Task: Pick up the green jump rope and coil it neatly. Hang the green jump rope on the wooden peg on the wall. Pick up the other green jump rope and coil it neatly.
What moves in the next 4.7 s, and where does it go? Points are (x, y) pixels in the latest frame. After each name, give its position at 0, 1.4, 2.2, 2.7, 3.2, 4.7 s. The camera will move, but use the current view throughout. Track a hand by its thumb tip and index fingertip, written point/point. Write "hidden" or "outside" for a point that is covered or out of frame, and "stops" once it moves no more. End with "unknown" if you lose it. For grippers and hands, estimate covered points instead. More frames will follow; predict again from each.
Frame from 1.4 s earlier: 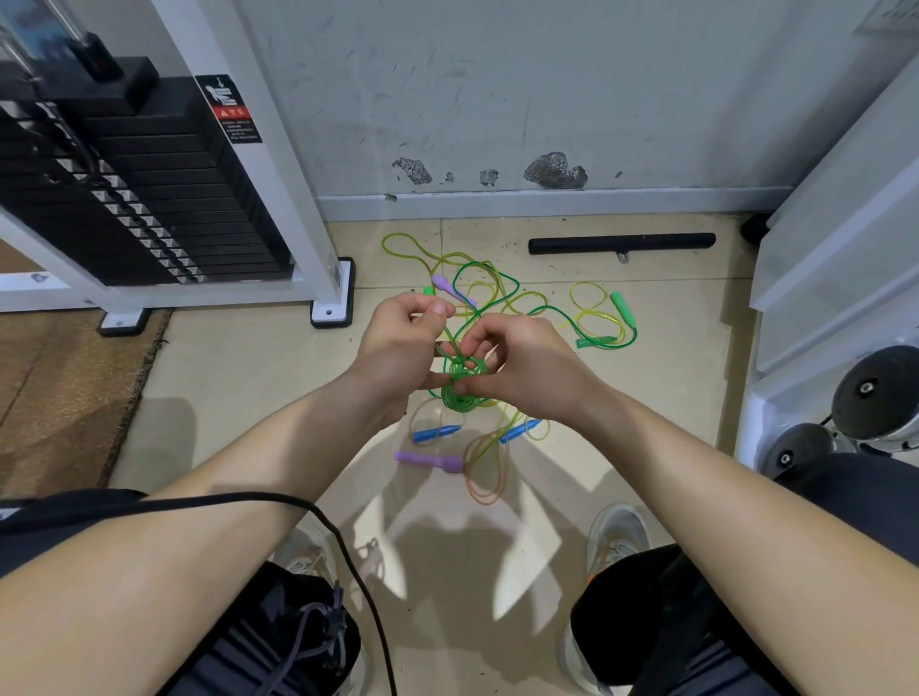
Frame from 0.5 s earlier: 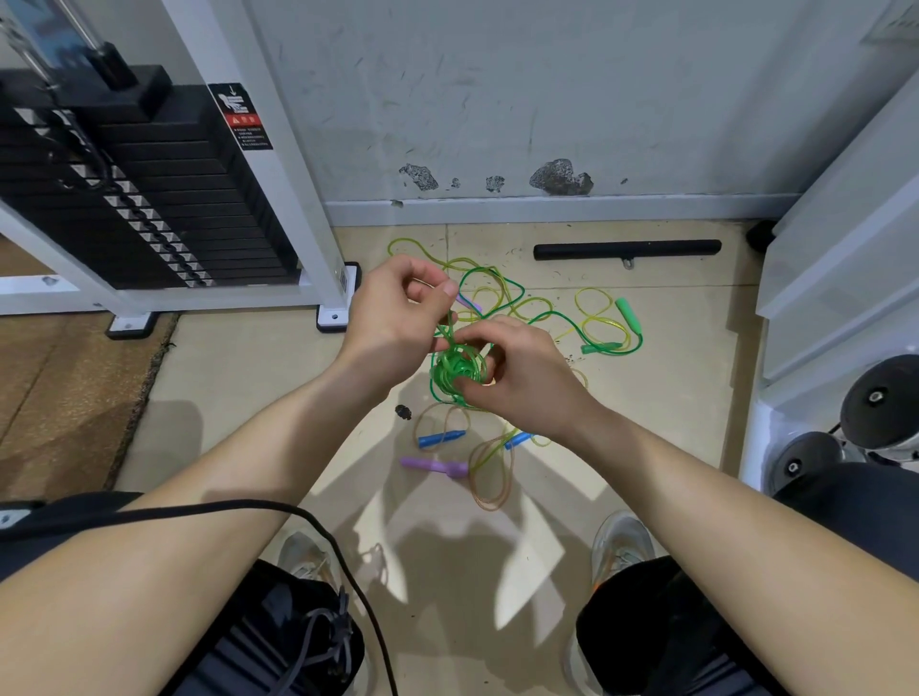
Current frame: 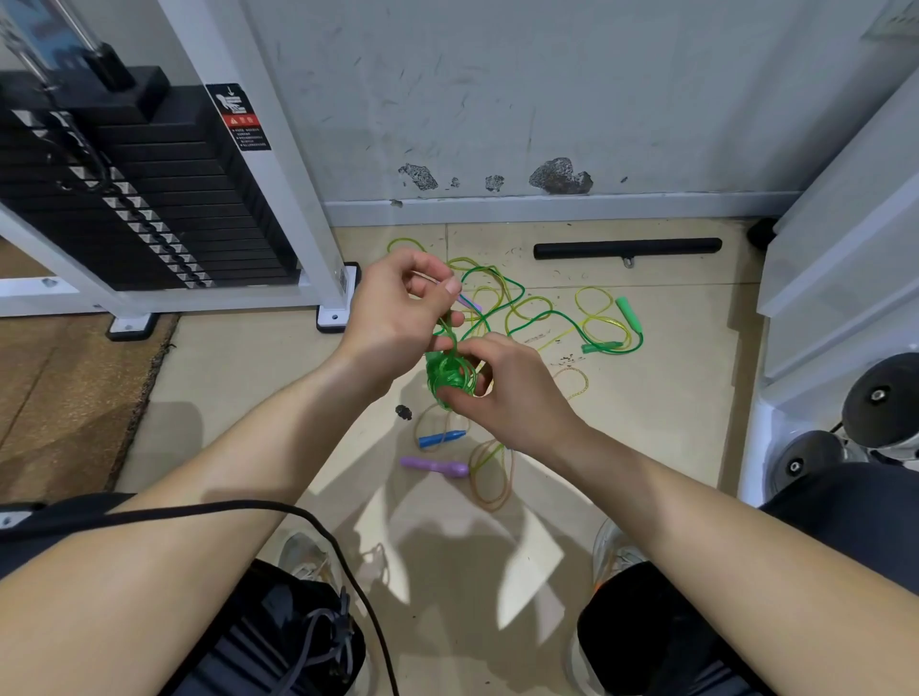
green jump rope: (451, 372) (502, 284) outside hidden hidden hidden
left hand: (455, 279)/(451, 278) (456, 215)/(459, 196) outside unknown
right hand: (438, 392)/(445, 360) (491, 198)/(486, 203) outside unknown

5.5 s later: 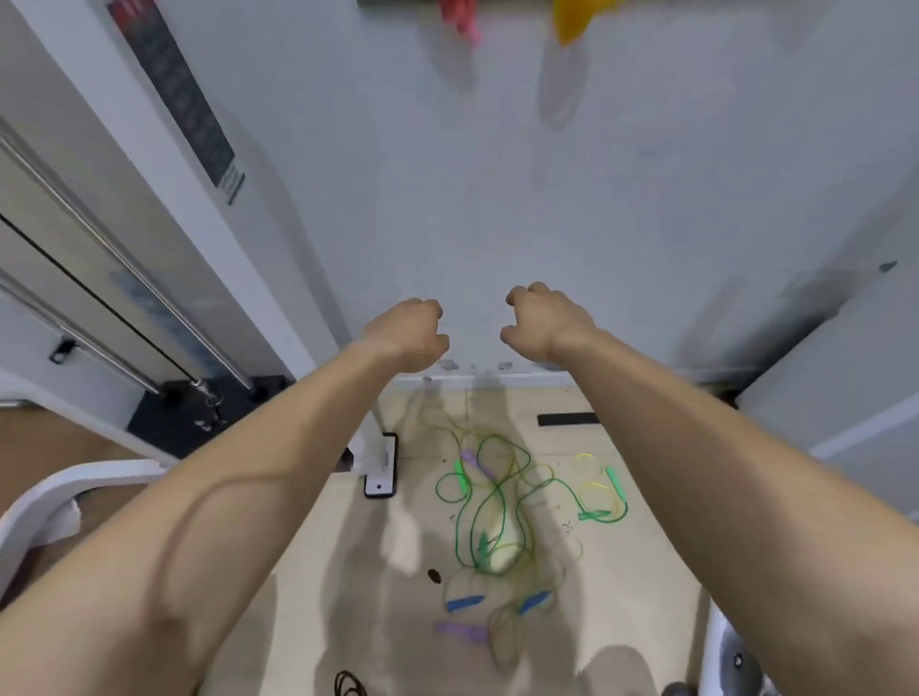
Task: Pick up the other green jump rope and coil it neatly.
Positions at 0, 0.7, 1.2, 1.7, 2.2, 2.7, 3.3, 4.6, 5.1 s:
yellow-green jump rope with green handles: (587, 505) (587, 505) (587, 505) (549, 518) (522, 552) (525, 562) (501, 512) (505, 555) (482, 504)
left hand: (439, 331)/(432, 311) (464, 565)/(456, 541) (479, 593)/(473, 579) (491, 560)/(481, 548) (483, 592)/(493, 592) (487, 582)/(482, 588) (488, 554)/(500, 556) (516, 593)/(523, 604) (479, 541)/(493, 572)
right hand: (512, 324)/(516, 297) (530, 563)/(538, 533) (536, 600)/(528, 579) (513, 566)/(510, 554) (505, 576)/(499, 543) (536, 581)/(539, 592) (514, 549)/(507, 552) (518, 555)/(512, 566) (532, 608)/(523, 570)

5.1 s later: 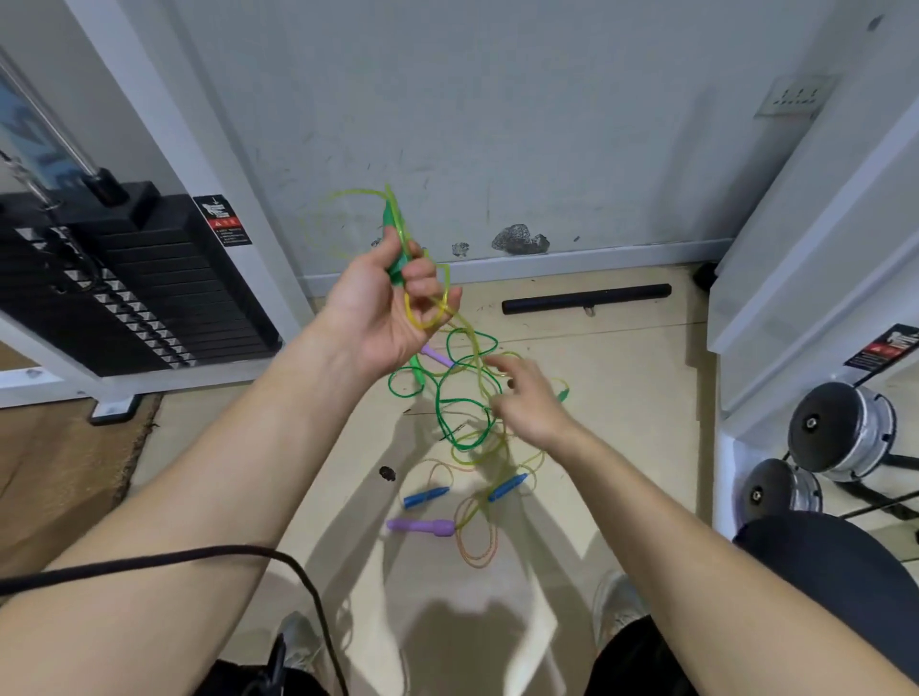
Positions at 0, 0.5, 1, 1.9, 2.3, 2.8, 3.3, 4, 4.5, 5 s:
yellow-green jump rope with green handles: (421, 294) (397, 335) (435, 315) (413, 329) (362, 326) (401, 420) (467, 430) (422, 412) (445, 381) (452, 386)
left hand: (394, 228)/(413, 250) (383, 318)/(387, 334) (445, 341)/(450, 323) (412, 265)/(416, 288) (345, 266)/(347, 285) (364, 387)/(347, 397) (466, 396)/(477, 412) (414, 350)/(434, 361) (431, 364)/(453, 372) (458, 389)/(466, 407)
right hand: (493, 401)/(479, 364) (454, 360)/(450, 386) (447, 258)/(448, 281) (486, 436)/(459, 397) (455, 411)/(453, 437) (494, 367)/(500, 390) (482, 329)/(483, 325) (413, 397)/(412, 415) (457, 366)/(452, 365) (456, 352)/(456, 364)

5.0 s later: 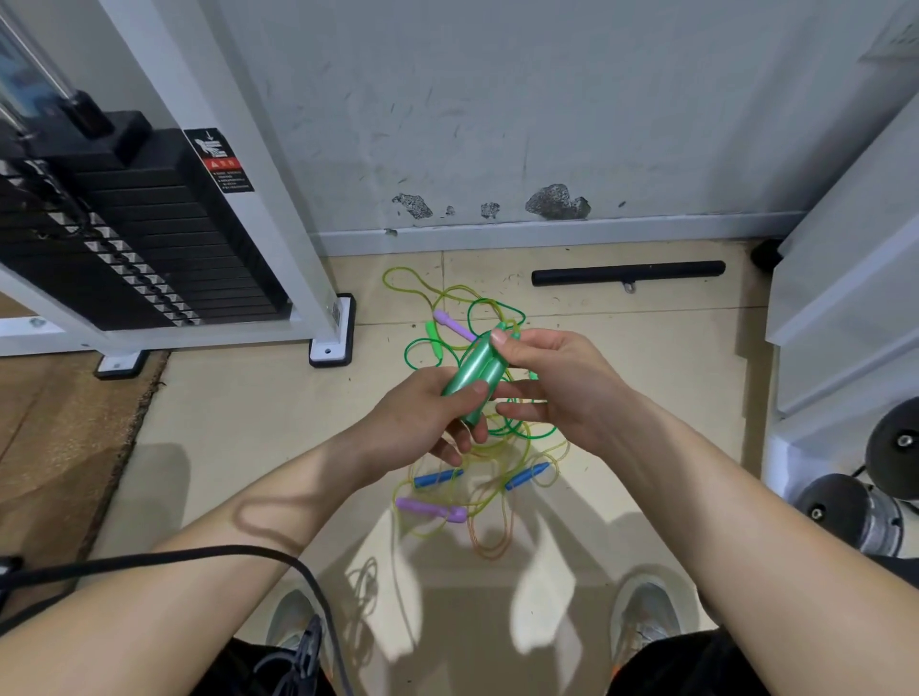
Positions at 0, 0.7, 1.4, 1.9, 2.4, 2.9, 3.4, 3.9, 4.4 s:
yellow-green jump rope with green handles: (477, 375) (457, 408) (437, 423) (444, 456) (460, 467) (446, 417) (462, 413) (457, 412) (472, 389)
left hand: (486, 381)/(493, 403) (478, 424)/(468, 408) (460, 444)/(462, 441) (464, 410)/(477, 442) (483, 426)/(493, 442) (450, 366)/(464, 366) (444, 361)/(443, 346) (449, 362)/(444, 350) (437, 355)/(439, 350)
right hand: (487, 336)/(484, 350) (449, 394)/(454, 408) (493, 387)/(487, 404) (478, 414)/(487, 409) (494, 391)/(490, 377) (475, 377)/(479, 386) (451, 398)/(441, 407) (460, 402)/(447, 406) (436, 433)/(431, 477)

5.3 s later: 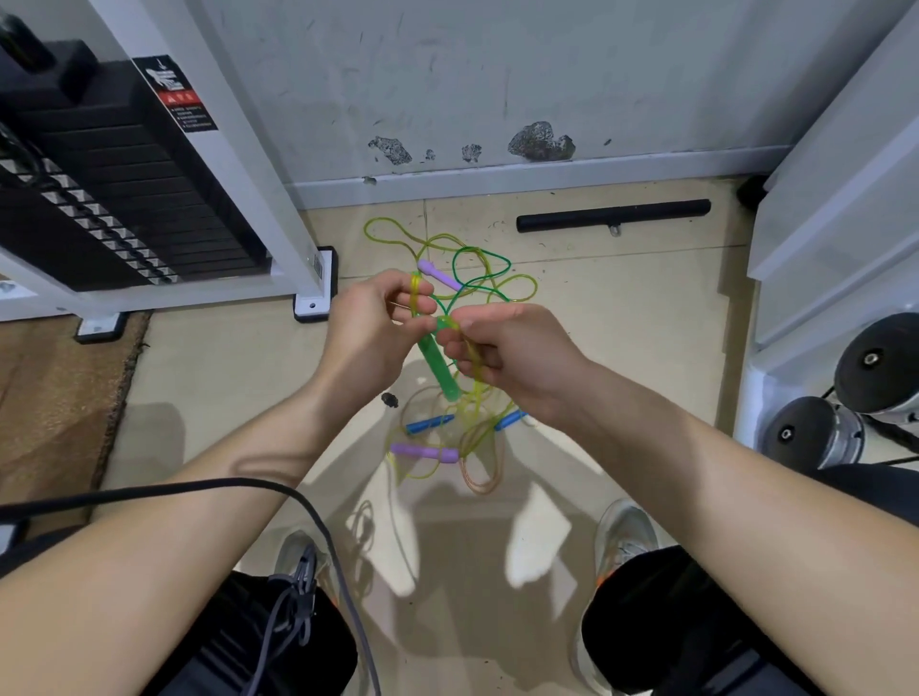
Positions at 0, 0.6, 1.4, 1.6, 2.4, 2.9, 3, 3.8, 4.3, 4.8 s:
yellow-green jump rope with green handles: (441, 349) (461, 309) (453, 372) (442, 346) (472, 322) (450, 335) (448, 318) (465, 317) (457, 376) (447, 296)
left hand: (428, 323)/(430, 295) (438, 290)/(421, 273) (440, 347)/(451, 318) (429, 318)/(442, 295) (447, 297)/(444, 271) (431, 310)/(441, 291) (426, 291)/(430, 267) (433, 293)/(426, 269) (438, 345)/(453, 321) (411, 273)/(401, 246)
right hand: (462, 330)/(446, 327) (453, 342)/(442, 363) (481, 336)/(477, 344) (472, 329)/(463, 331) (471, 351)/(474, 347) (480, 328)/(478, 331) (468, 328)/(469, 336) (459, 357)/(472, 368) (489, 353)/(490, 378) (453, 348)/(433, 365)

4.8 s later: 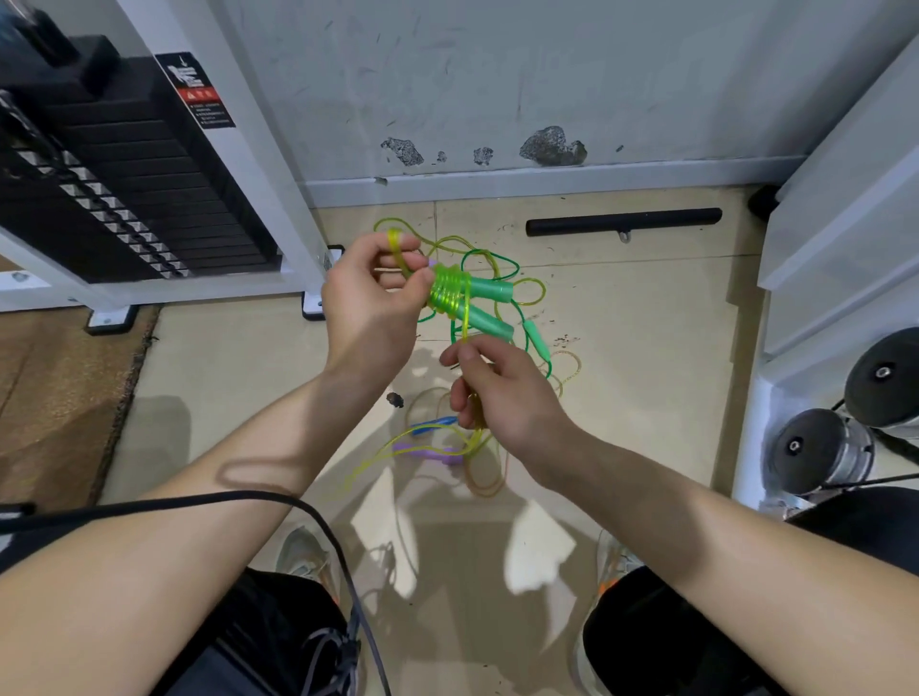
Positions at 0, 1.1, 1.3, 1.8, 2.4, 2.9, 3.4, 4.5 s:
yellow-green jump rope with green handles: (461, 297) (457, 322) (460, 298) (470, 302) (456, 320) (446, 285) (445, 275) (464, 355)
left hand: (425, 273)/(417, 246) (430, 292)/(441, 272) (419, 273)/(418, 244) (431, 282)/(429, 258) (424, 288)/(431, 264) (397, 263)/(387, 242) (406, 272)/(400, 256) (434, 320)/(454, 298)
right hand: (465, 349)/(444, 365) (491, 332)/(485, 332) (476, 333)/(468, 358) (470, 341)/(500, 359) (492, 325)/(494, 321) (476, 330)/(458, 357) (472, 310)/(477, 365) (490, 353)/(498, 349)

